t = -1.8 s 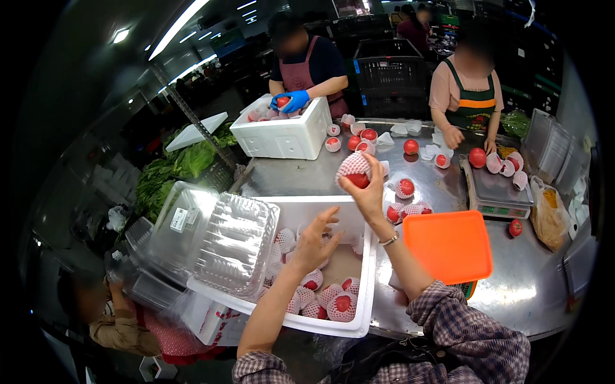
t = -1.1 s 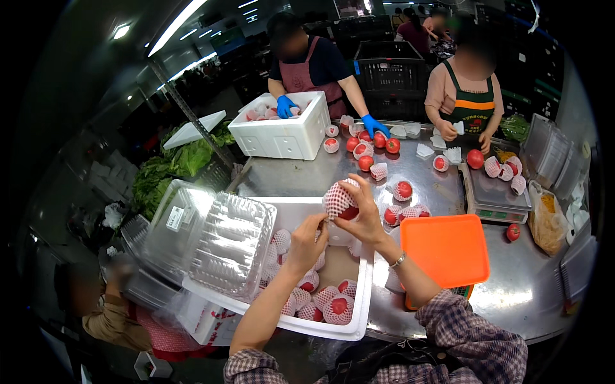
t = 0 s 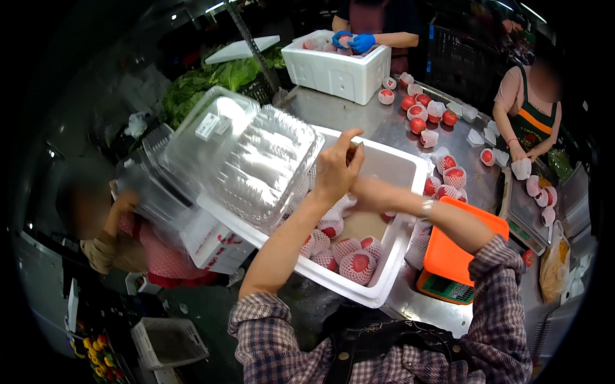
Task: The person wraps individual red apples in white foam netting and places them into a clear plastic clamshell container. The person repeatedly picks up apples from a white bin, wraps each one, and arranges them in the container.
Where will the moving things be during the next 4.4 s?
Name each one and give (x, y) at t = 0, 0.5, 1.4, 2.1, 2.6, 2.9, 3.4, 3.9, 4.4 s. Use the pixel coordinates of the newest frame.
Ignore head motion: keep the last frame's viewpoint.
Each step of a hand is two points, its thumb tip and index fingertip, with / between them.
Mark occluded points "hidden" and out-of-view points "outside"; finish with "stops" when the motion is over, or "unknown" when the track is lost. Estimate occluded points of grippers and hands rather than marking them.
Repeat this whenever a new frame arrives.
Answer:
red tomato: hidden hidden (370, 156) (365, 151) (357, 144) (368, 147) (396, 155) (386, 166) (445, 151)
white foam net sleeve: hidden hidden (370, 145) (381, 157) (429, 140) (402, 146) (387, 175) (366, 156) (439, 146)
left hand: (364, 149)/(362, 134) (363, 162)/(363, 146) (371, 164)/(357, 139) (360, 145)/(354, 137) (336, 129)/(362, 138) (376, 161)/(349, 126) (352, 144)/(357, 137) (361, 154)/(358, 151) (366, 153)/(354, 132)
right hand: (354, 208)/(343, 186) (301, 258)/(280, 229) (379, 162)/(383, 140) (398, 143)/(384, 145) (440, 136)/(431, 129) (391, 156)/(393, 148) (413, 158)/(389, 143) (390, 169)/(387, 149) (436, 152)/(452, 140)

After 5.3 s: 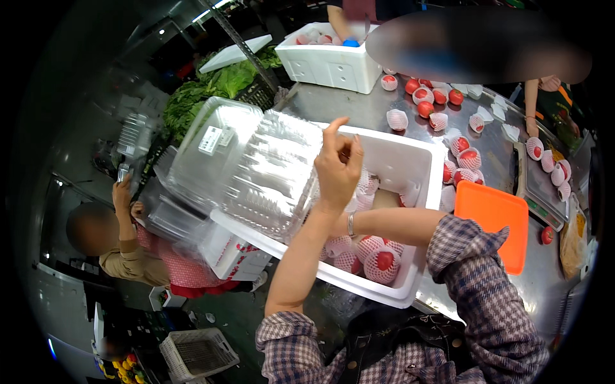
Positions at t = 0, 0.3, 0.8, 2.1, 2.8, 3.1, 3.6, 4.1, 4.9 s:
large red tomato: hidden hidden hidden (370, 142) (364, 140) (354, 138) (376, 143) (377, 148) (419, 153)
white foam net sleeve: hidden hidden hidden (363, 129) (382, 147) (388, 167) (437, 142) (408, 149) (397, 173)
left hand: (357, 139)/(346, 122) (373, 144)/(364, 124) (381, 154)/(375, 132) (384, 157)/(358, 124) (340, 129)/(368, 132) (329, 129)/(360, 130) (360, 135)/(377, 135) (384, 153)/(374, 141) (380, 151)/(396, 158)
right hand: (313, 234)/(306, 227) (332, 239)/(323, 232) (352, 249)/(341, 239) (390, 122)/(375, 123) (408, 129)/(402, 130) (406, 148)/(397, 149) (458, 133)/(443, 123) (397, 159)/(404, 137) (449, 150)/(412, 139)

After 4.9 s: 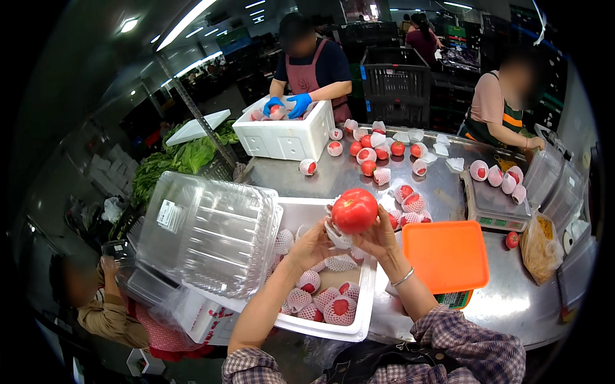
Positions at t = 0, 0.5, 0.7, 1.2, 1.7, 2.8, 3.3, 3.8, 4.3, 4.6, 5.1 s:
large red tomato: (355, 211) (361, 228) (348, 231) (357, 218) (346, 220) (370, 228) (360, 235) (354, 233) (350, 231) (361, 218) (350, 220)
white foam net sleeve: (338, 231) (332, 231) (327, 230) (337, 227) (332, 217) (347, 227) (343, 241) (341, 243) (333, 234) (342, 212) (348, 207)
left hand: (321, 215)/(337, 219) (322, 217)/(326, 213) (321, 218)/(322, 216) (328, 222)/(326, 218) (328, 229)/(327, 224) (349, 237)/(341, 226) (368, 249)/(348, 217) (360, 242)/(343, 214) (345, 236)/(331, 213) (329, 227)/(328, 221) (326, 231)/(322, 221)
right hand: (379, 203)/(348, 200) (384, 223)/(353, 212) (364, 234)/(344, 209) (380, 207)/(352, 206) (340, 240)/(352, 197) (390, 215)/(361, 210) (377, 216)/(354, 219) (370, 212)/(346, 219) (369, 211)/(345, 217) (370, 221)/(361, 200) (340, 241)/(373, 193)

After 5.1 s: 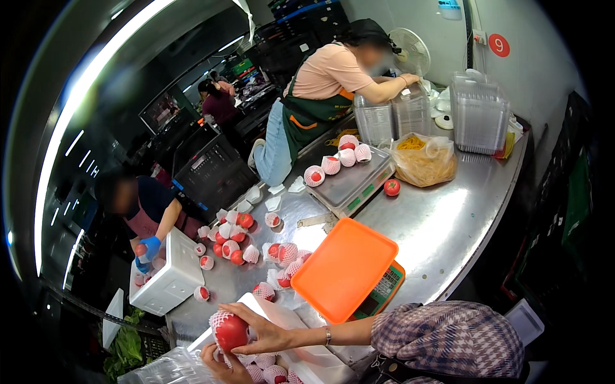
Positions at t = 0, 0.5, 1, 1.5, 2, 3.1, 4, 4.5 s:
large red tomato: (231, 331) (238, 326) (246, 319) (258, 265) hidden hidden hidden hidden
white foam net sleeve: (220, 324) (231, 327) (238, 318) (248, 264) hidden hidden hidden hidden
stack of clear plastic clamshells: (168, 371) (168, 371) (168, 371) (168, 371) outside outside outside outside
left hand: (226, 349)/(218, 344) (248, 349)/(237, 347) (249, 337)/(243, 334) (226, 343)/(211, 339) (176, 374)/(149, 377) outside outside outside
right hand: (235, 351)/(221, 305) (246, 343)/(231, 308) (258, 331)/(236, 313) (258, 276)/(253, 254) (211, 353)/(222, 359) (190, 354)/(193, 365) (207, 352)/(212, 363) (206, 346)/(212, 356)

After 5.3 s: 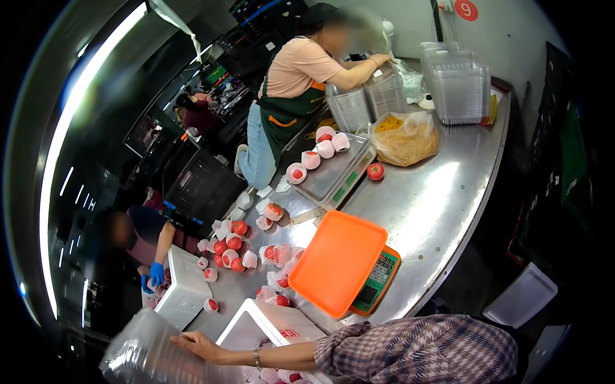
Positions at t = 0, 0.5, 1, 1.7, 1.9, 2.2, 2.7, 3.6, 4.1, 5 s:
stack of clear plastic clamshells: (154, 353) (349, 205) (454, 152) (438, 200) stops
red tomato: hidden hidden hidden outside (286, 383) outside (219, 347) (212, 355) (213, 353) (204, 355)
white foam net sleeve: hidden hidden hidden outside outside (258, 376) (216, 351) (218, 333) (217, 328) (213, 328)
left hand: outside (367, 251)/(351, 228) (346, 272)/(339, 243) (251, 371)/(246, 371) (227, 365)/(220, 366) (228, 362)/(221, 363) (233, 351)/(212, 347) (199, 360)/(210, 346) (200, 359)/(208, 347) (221, 348)/(189, 355)
right hand: (173, 340)/(185, 349) (437, 217)/(453, 191) (436, 194)/(440, 181) (275, 374)/(267, 370) (295, 381)/(279, 379) (297, 383)/outside (213, 348)/(217, 336) (215, 318)/(214, 325) (213, 308)/(212, 313) (212, 324)/(214, 321)

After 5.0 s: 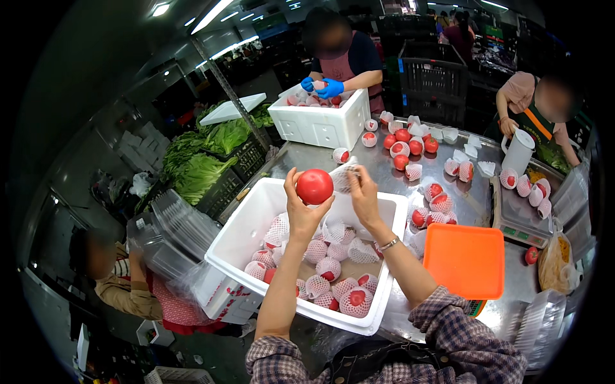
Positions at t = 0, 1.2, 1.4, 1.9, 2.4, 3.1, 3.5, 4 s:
red tomato: (314, 186) (328, 189) (352, 177) (429, 204) (433, 191) stops
white foam net sleeve: (344, 177) (322, 185) (345, 172) (425, 198) (428, 187) stops
red tomato in white foam net: (356, 300) (356, 300) (356, 300) (356, 300) (347, 293) (360, 192) (342, 193) (341, 198)
left hand: (333, 198)/(298, 170) (311, 192)/(309, 192) (334, 199)/(332, 189) (339, 195)/(334, 183) (337, 199)/(333, 188) (335, 197)/(337, 188) (350, 210)/(325, 174) (357, 212)/(325, 180)
right hand: (350, 174)/(350, 173) (319, 201)/(328, 173) (348, 188)/(362, 160) (427, 200)/(428, 182) (361, 319)/(348, 308) (367, 188)/(363, 174) (362, 190)/(357, 175) (364, 182)/(360, 183)

